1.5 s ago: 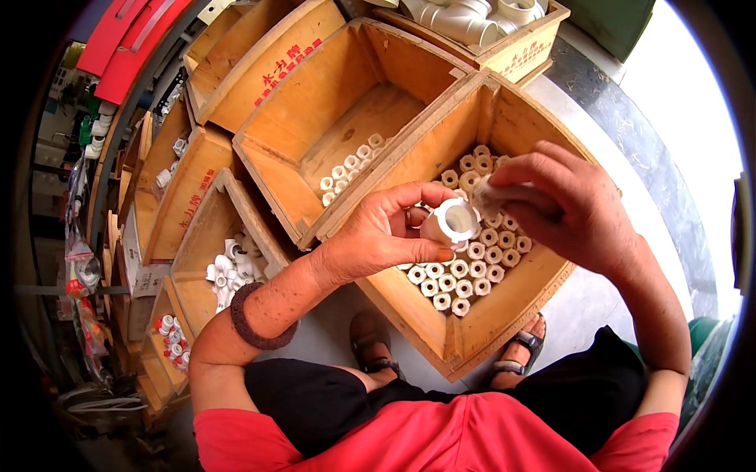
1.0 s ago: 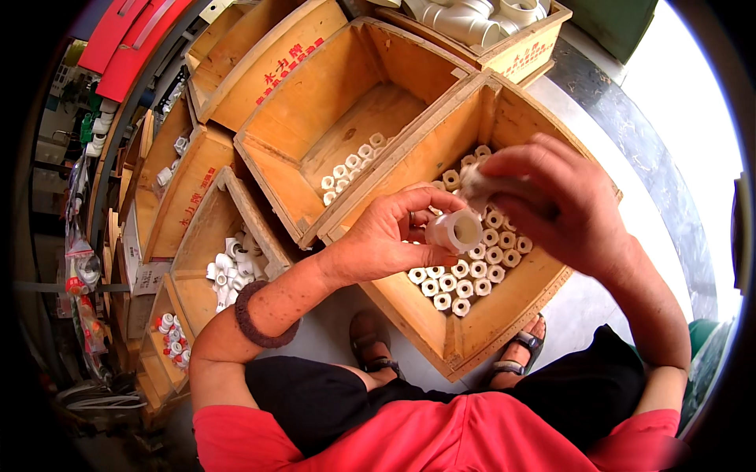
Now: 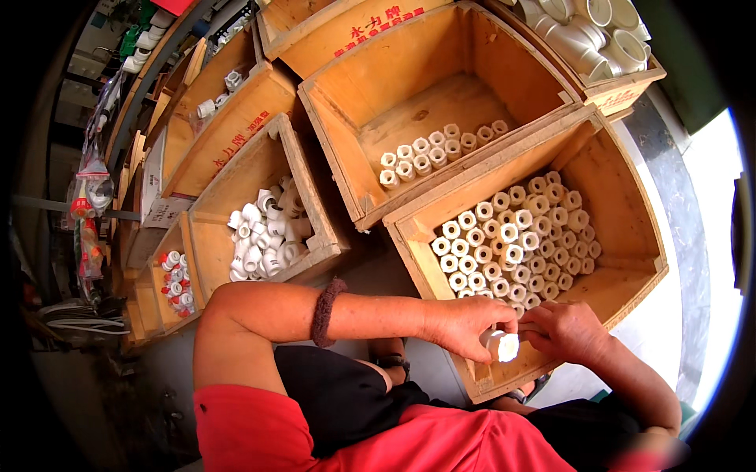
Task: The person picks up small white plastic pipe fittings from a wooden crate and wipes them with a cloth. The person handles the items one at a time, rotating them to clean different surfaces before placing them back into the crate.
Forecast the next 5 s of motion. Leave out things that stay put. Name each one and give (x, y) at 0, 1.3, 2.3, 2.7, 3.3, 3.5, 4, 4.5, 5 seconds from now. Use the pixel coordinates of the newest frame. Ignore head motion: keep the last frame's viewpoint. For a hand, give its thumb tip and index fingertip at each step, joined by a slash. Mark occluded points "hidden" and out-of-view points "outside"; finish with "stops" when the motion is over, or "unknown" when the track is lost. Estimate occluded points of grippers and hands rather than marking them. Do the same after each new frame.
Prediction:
grey-beige wiping cloth: (532, 329) (571, 164) (556, 233) (549, 241) (553, 259) (602, 203) (639, 168) stops
small white plastic pipe fitting: (501, 345) (516, 219) (517, 245) (518, 251) (521, 247) (514, 222) (484, 223) (472, 243) (478, 246)
left hand: (489, 358)/(510, 336) (517, 249)/(522, 207) (515, 273)/(522, 237) (518, 277)/(526, 247) (519, 270)/(531, 232) (518, 248)/(523, 215) (489, 239)/(493, 214) (477, 255)/(476, 231) (485, 260)/(481, 232)
right hand: (532, 334)/(530, 321) (566, 185)/(564, 156) (556, 243)/(555, 218) (550, 256)/(549, 232) (555, 264)/(553, 240) (599, 211)/(599, 183) (635, 171)/(636, 159) (637, 176)/(634, 162) (633, 178)/(636, 163)

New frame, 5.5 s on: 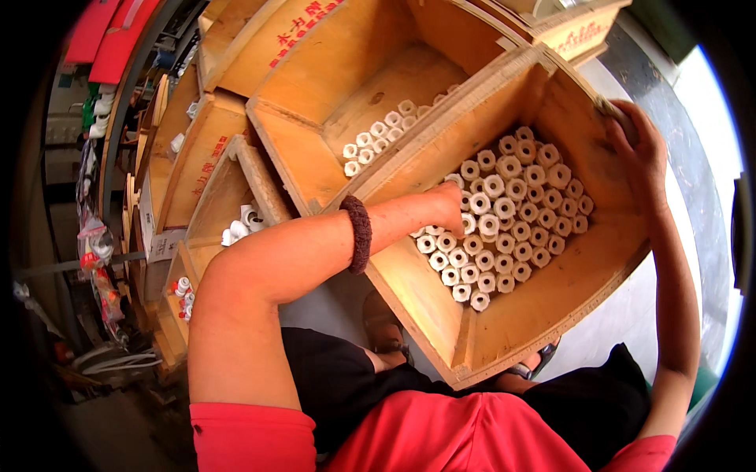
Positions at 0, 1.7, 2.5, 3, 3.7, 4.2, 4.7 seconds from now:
grey-beige wiping cloth: (615, 116) (634, 135) (623, 123) (616, 122) (573, 155) (485, 224) (482, 217)
small white plastic pipe fitting: (406, 107) (414, 106) (393, 56) (454, 148) (449, 191) (458, 201) (457, 216)
left hand: (457, 236)/(461, 206) (419, 111)/(412, 107) (389, 58)/(402, 49) (464, 177)/(467, 136) (457, 217)/(460, 167) (468, 234)/(472, 178) (472, 247)/(483, 195)
right hand: (612, 122)/(611, 105) (635, 141)/(634, 123) (620, 130)/(620, 114) (613, 127)/(615, 111) (564, 169)/(564, 135) (512, 251)/(490, 222) (509, 233)/(479, 212)

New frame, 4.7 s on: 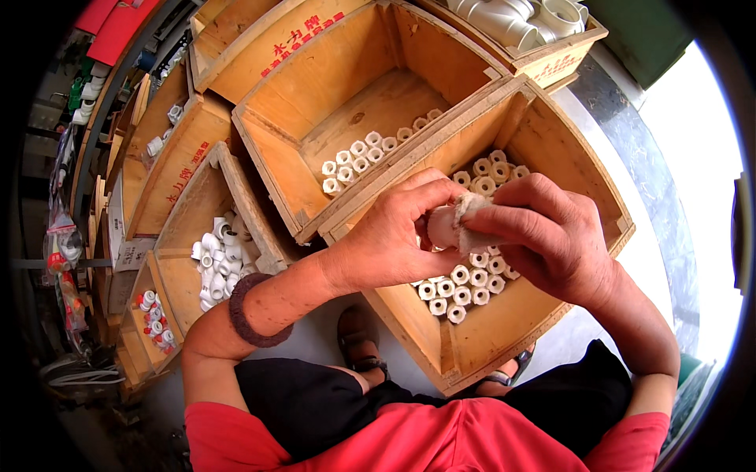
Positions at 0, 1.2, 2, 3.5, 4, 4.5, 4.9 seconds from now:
grey-beige wiping cloth: (476, 224) (508, 239) (499, 236) (492, 230) (509, 248) (502, 248) (497, 260)
small white plastic pipe fitting: (449, 225) (450, 235) (453, 236) (444, 235) (451, 237) (455, 251) (459, 249)
left hand: (461, 255)/(472, 206) (456, 263)/(467, 220) (463, 266)/(472, 217) (458, 259)/(462, 220) (458, 264)/(466, 221) (465, 278)/(474, 234) (460, 272)/(480, 234)
right hand: (498, 239)/(477, 218) (500, 253)/(495, 223) (493, 259)/(490, 219) (488, 244)/(482, 210) (502, 263)/(495, 230) (495, 261)/(491, 230) (485, 278)/(483, 242)

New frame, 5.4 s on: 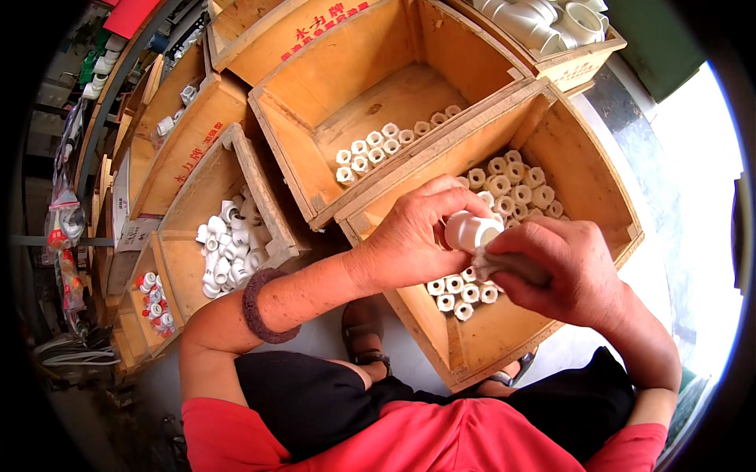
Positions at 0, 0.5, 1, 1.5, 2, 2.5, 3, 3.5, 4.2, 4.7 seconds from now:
grey-beige wiping cloth: (508, 265) (506, 262) (509, 260) (524, 249) (497, 270) (509, 257) (581, 137) (612, 174) (613, 223) (612, 224)
small white plastic pipe fitting: (472, 232) (470, 238) (473, 245) (483, 251) (475, 241) (471, 230) (447, 159) (473, 215) (471, 257) (469, 258)
left hand: (479, 254)/(488, 218) (474, 263)/(491, 226) (481, 271)/(498, 234) (488, 271)/(501, 232) (482, 267)/(496, 227) (478, 258)/(487, 219) (458, 185)/(455, 146) (473, 236)/(485, 213) (454, 264)/(460, 261) (449, 267)/(454, 265)
right hand: (504, 276)/(504, 250) (498, 272)/(502, 249) (506, 265)/(507, 243) (521, 257)/(520, 233) (498, 271)/(498, 253) (508, 268)/(509, 248) (564, 68)/(554, 43) (594, 142)/(594, 135) (592, 151)/(598, 139) (591, 149)/(597, 139)

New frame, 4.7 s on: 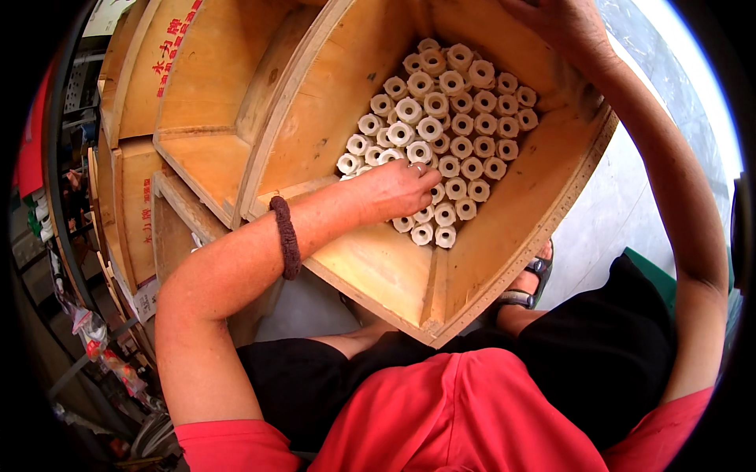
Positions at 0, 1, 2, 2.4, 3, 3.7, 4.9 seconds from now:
grey-beige wiping cloth: (576, 78) (573, 83) (562, 80) (578, 88) (575, 87) outside (546, 8)
left hand: (403, 199)/(409, 195) (390, 158)/(379, 143) (379, 162)/(363, 161) (399, 183)/(375, 197) (402, 186)/(391, 204) (412, 201)/(387, 220) (291, 86)/(292, 74)
right hand: outside outside outside outside outside outside (537, 2)/outside

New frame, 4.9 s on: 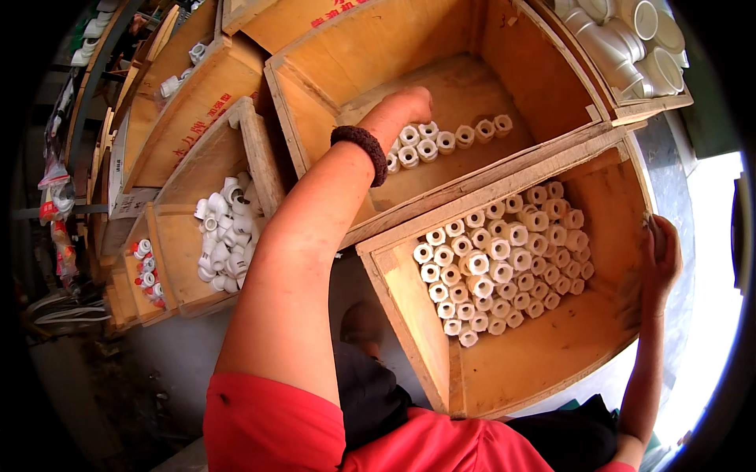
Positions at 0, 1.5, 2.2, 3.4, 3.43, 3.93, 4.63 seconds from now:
grey-beige wiping cloth: (652, 240) (652, 239) (648, 229) (596, 288) (599, 289) (582, 304) (585, 316)
small white plastic pipe fitting: (428, 129) (464, 67) (529, 236) (520, 263) (520, 265) (524, 271) (521, 283)
left hand: (425, 120)/(430, 109) (464, 72)/(464, 58) (510, 245)/(536, 211) (491, 273)/(525, 223) (493, 274)/(526, 225) (499, 284)/(533, 231) (504, 296)/(534, 243)
right hand: (651, 232)/(656, 220) (646, 233)/(654, 221) (643, 228)/(651, 217) (582, 293)/(594, 276) (583, 296)/(597, 278) (560, 318)/(580, 286) (570, 329)/(597, 301)

